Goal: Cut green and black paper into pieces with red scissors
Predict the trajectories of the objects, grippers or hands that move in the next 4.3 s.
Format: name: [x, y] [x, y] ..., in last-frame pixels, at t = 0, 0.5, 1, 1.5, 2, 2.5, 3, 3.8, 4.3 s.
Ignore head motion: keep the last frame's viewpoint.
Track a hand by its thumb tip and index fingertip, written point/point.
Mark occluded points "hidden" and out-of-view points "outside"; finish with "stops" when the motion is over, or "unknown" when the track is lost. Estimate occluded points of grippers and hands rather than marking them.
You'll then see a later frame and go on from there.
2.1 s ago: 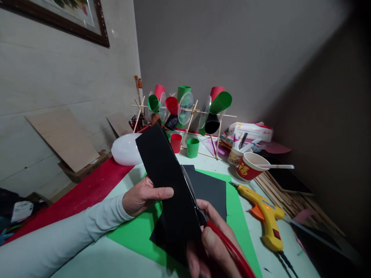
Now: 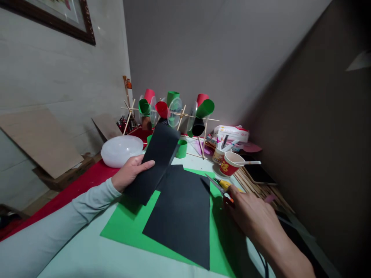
red-handled scissors: [225, 195] [229, 197] [233, 204] stops
black paper strips: [154, 164] [136, 167] [143, 150] [142, 154] [146, 141] [152, 151] [164, 173] [170, 180] [174, 184]
black paper sheet: [181, 215] [181, 215] [181, 215] [174, 207] [174, 205] [226, 144] [278, 142] [191, 165] [168, 210]
left hand: [158, 161]/[158, 159] [145, 160]/[151, 152] [147, 159]/[147, 146] [149, 155]/[154, 153] [145, 157]/[148, 147] [144, 163]/[150, 150] [156, 177]/[164, 161] [160, 169]/[162, 169] [134, 195]/[151, 199]
right hand: [229, 199]/[230, 199] [230, 199]/[232, 196] [190, 206]/[201, 179] [188, 187]/[190, 178] [183, 180]/[184, 171] [263, 153]/[278, 152] [298, 166]/[317, 176] [224, 172]/[221, 163] [201, 199]/[190, 202]

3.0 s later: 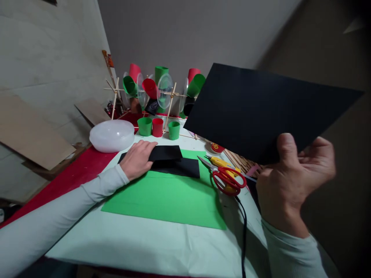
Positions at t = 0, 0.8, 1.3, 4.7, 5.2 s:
black paper strips: [158, 154] [165, 161] [169, 164] stops
black paper sheet: [264, 112] [182, 143] [163, 185] [162, 181] [161, 180]
left hand: [150, 159]/[157, 144] [152, 149]/[155, 150] [130, 175]/[147, 178] unknown
right hand: [280, 136]/[295, 143] [213, 148]/[211, 140] [192, 174]/[183, 177] [188, 177]/[194, 186] [188, 175]/[192, 183]

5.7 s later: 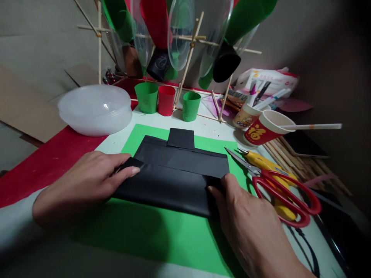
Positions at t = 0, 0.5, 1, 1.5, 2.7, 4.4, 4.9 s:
black paper sheet: [169, 189] [170, 190] [167, 186] [160, 183] [174, 188] [214, 179] [203, 200]
left hand: [138, 166]/[131, 171] [138, 168]/[133, 164] [137, 168]/[129, 162] outside/[197, 208] [121, 243]/[131, 189] unknown
right hand: [217, 187]/[222, 197] [219, 189]/[219, 185] [201, 204]/[176, 189] [203, 207]/[187, 201] [212, 216]/[184, 193] [250, 190]/[236, 202] [232, 247]/[223, 198]

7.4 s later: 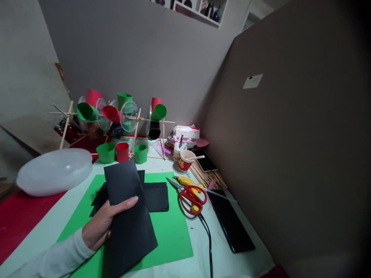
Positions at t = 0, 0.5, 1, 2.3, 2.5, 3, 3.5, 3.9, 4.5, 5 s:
red-handled scissors: [187, 194] [187, 194] [187, 194] [163, 186] [150, 181] [147, 177] [144, 186] [145, 192] [143, 197] [140, 204]
black paper sheet: [130, 215] [127, 211] [121, 206] [95, 174] [111, 187] [121, 209] [114, 195] [106, 188] [98, 180] [67, 163]
left hand: [142, 201]/[139, 192] [141, 200]/[138, 193] [134, 191]/[132, 184] [106, 164]/[102, 157] [123, 178]/[121, 169] [134, 200]/[137, 179] [126, 184]/[126, 174] [122, 180]/[119, 171] [117, 174]/[111, 160] [77, 150]/[82, 152]

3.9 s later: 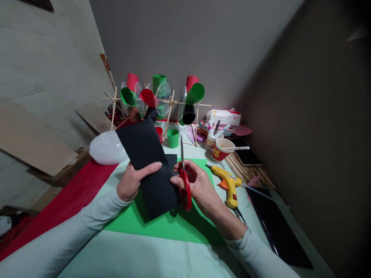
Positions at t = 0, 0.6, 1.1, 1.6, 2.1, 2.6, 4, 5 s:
red-handled scissors: [184, 178] [183, 182] [184, 191] [181, 198] [188, 194] [186, 198] [191, 189] [198, 184]
black paper sheet: [149, 168] [143, 160] [119, 142] [124, 145] [131, 148] [132, 148] [141, 167] [165, 167]
left hand: [162, 163]/[158, 153] [158, 156]/[151, 143] [125, 132]/[129, 133] [127, 134]/[131, 134] [142, 140]/[137, 137] [141, 141]/[137, 139] [150, 154]/[148, 151] [164, 166]/[158, 179]
right hand: [167, 181]/[178, 169] [167, 183]/[178, 173] [186, 190]/[171, 188] [187, 183]/[164, 206] [192, 177]/[170, 197] [176, 183]/[169, 207] [189, 171]/[174, 166] [183, 178]/[188, 173]

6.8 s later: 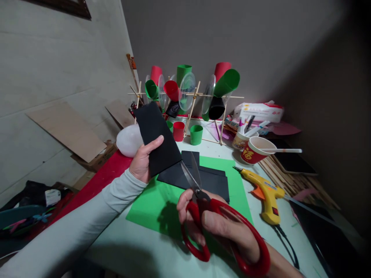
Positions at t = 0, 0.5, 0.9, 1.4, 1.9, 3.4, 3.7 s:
black paper sheet: [158, 137] [158, 138] [151, 134] [155, 136] [161, 136] [159, 138] [163, 140]
left hand: [164, 138]/[167, 136] [168, 139]/[167, 134] [162, 135]/[161, 130] [166, 136]/[164, 132] [174, 143]/[171, 135] [170, 140]/[168, 136] [176, 145]/[173, 136]
right hand: [203, 214]/[185, 214] [202, 208]/[184, 210] [199, 216]/[182, 213] [198, 211]/[183, 210] [203, 201]/[187, 206] [199, 204]/[184, 207] [206, 193]/[185, 203]

